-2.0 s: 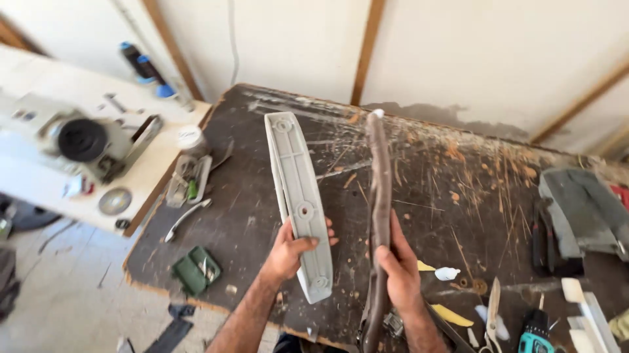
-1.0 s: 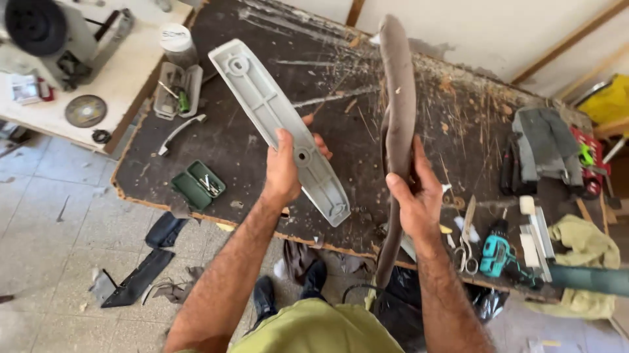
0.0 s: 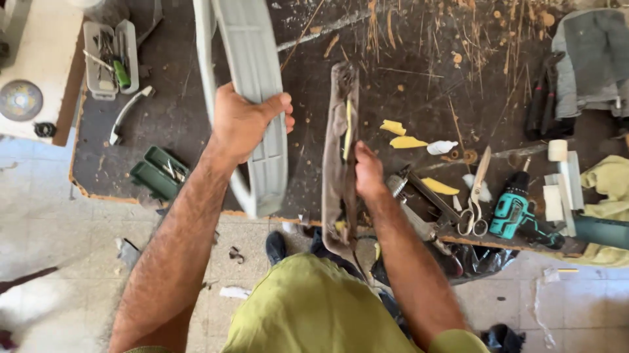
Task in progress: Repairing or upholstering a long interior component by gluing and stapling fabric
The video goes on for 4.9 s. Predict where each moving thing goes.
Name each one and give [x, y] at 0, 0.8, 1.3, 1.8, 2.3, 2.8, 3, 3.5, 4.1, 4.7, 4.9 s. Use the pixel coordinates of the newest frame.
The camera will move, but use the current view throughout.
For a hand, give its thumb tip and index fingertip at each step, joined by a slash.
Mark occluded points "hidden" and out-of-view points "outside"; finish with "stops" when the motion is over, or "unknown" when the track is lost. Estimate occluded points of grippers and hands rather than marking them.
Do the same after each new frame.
grey plastic oval frame: [246, 88] [245, 96] [247, 102] stops
long brown fabric-covered strip: [341, 157] [331, 127] [331, 127] [331, 127] [330, 123] [331, 126] [330, 128] [330, 132] [326, 123] [327, 130] [327, 130]
large metal scissors: [476, 196] [476, 196] [476, 196] [476, 196] [476, 196] [476, 202] [472, 207] [446, 246] [345, 227] [322, 224] [320, 224]
left hand: [294, 93]/[286, 106] [305, 110]/[296, 97] [312, 223]/[310, 220] [315, 223]/[313, 225] [314, 227]/[319, 213] [308, 224]/[316, 222] [309, 220]/[313, 221] [306, 215]/[311, 220] [297, 214]/[294, 219] [314, 219]/[312, 223] [316, 219]/[314, 223]
right hand: [359, 143]/[352, 142] [349, 186]/[349, 172] [347, 192]/[353, 183] [341, 200]/[344, 191] [387, 205]/[389, 198] [472, 228]/[479, 227] [471, 222]/[465, 222] [436, 276]/[432, 281] [353, 259]/[370, 228] [327, 250]/[349, 226] [335, 247]/[346, 232]

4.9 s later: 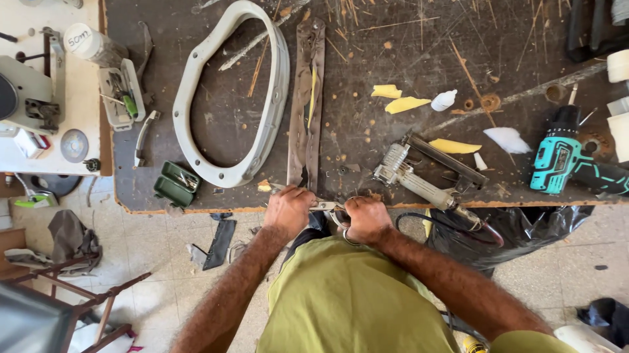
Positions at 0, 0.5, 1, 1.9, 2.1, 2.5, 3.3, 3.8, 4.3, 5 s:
long brown fabric-covered strip: [307, 108] [306, 106] [303, 107] [303, 107] [303, 107] [303, 107] [293, 109] [296, 109] stops
large metal scissors: [322, 205] [322, 205] [293, 203] [515, 129] stops
small black clip: [342, 170] [342, 170] [342, 170] [342, 170] [342, 170] [338, 164] [292, 186] [291, 191] [284, 190] [295, 190]
left hand: [312, 200]/[310, 204] [313, 200]/[312, 203] [333, 208]/[334, 209] [255, 266]/[256, 244] [256, 247]/[259, 238] [274, 193]/[270, 193] [284, 191]/[289, 191] stops
right hand: [342, 225]/[350, 209] [339, 217]/[347, 213] [339, 217]/[345, 219] [437, 165]/[435, 155] [348, 181]/[341, 178] [339, 177]/[333, 167] [291, 191]/[289, 181] [292, 190]/[290, 188] [284, 189]/[283, 184] [299, 186]/[303, 192]

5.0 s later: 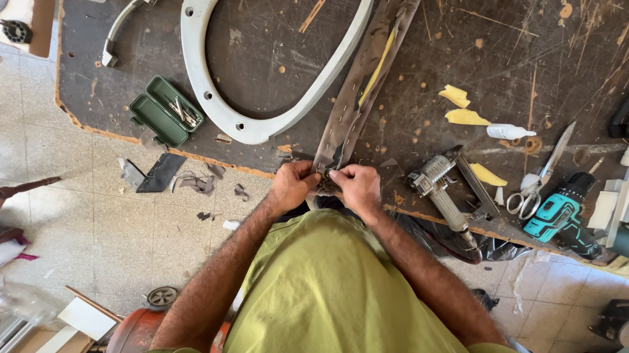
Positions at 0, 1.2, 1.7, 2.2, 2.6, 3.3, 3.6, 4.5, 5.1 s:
left hand: [318, 176]/[322, 171] [316, 175]/[319, 168] [319, 175]/[321, 168] [325, 173]/[320, 177] [329, 171]/[324, 175] [325, 172]/[323, 175] [325, 173]/[322, 176] [333, 166]/[324, 164] [322, 166]/[318, 171]
right hand: [334, 172]/[335, 178] [326, 173]/[326, 169] [320, 168]/[321, 170] [335, 175]/[332, 166] [334, 181]/[333, 165] [333, 181]/[338, 164] [332, 180]/[339, 163] [386, 183]/[393, 176] [456, 201]/[459, 198]

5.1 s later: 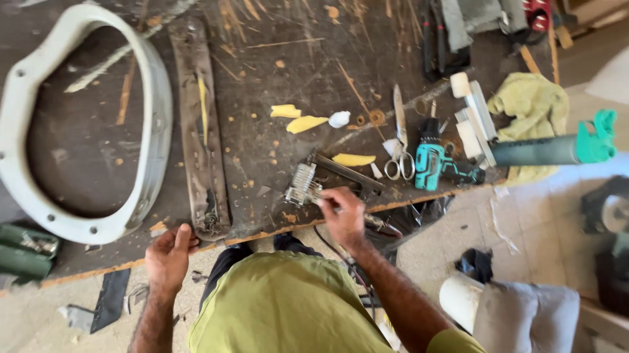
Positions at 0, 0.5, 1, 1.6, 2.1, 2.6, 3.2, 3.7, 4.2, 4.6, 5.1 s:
large metal scissors: [400, 139] [400, 139] [400, 139] [400, 139] [400, 139] [397, 145] [397, 174] [368, 225] [360, 225] [387, 200] [387, 162]
small brown fabric scrap: hidden hidden hidden hidden [15, 296] [118, 290] [294, 220] [321, 213] [345, 216] [335, 190] [384, 181]
left hand: [187, 227]/[194, 232] [191, 280]/[195, 280] [194, 298]/[194, 297] [136, 290]/[144, 279] [29, 283]/[37, 286] [152, 288]/[135, 279] [291, 219]/[294, 195] [314, 227]/[316, 195] [348, 238]/[343, 208] [328, 201]/[319, 164] [349, 191]/[347, 171]
right hand: [320, 198]/[320, 194] [338, 131]/[351, 117] [329, 122]/[334, 116] [329, 119]/[337, 114] [361, 150]/[368, 140] [395, 174]/[398, 170] [400, 214]/[395, 206] [407, 263]/[384, 232] [392, 267]/[366, 233] [379, 226]/[389, 216] [365, 189]/[374, 179]

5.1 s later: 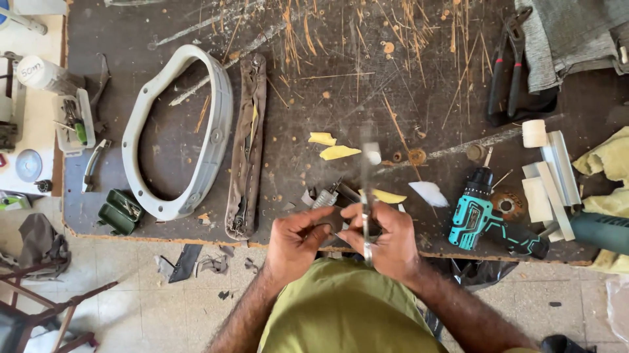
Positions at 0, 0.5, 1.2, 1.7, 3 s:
large metal scissors: [366, 208] [303, 237] [165, 324] outside outside
small brown fabric scrap: [331, 227] [309, 243] [215, 323] outside outside
left hand: [332, 226]/[334, 207] [311, 247]/[313, 229] [210, 344]/[199, 328] outside outside
right hand: [342, 229]/[353, 221] [316, 251]/[320, 242] [227, 318]/[240, 317] outside outside

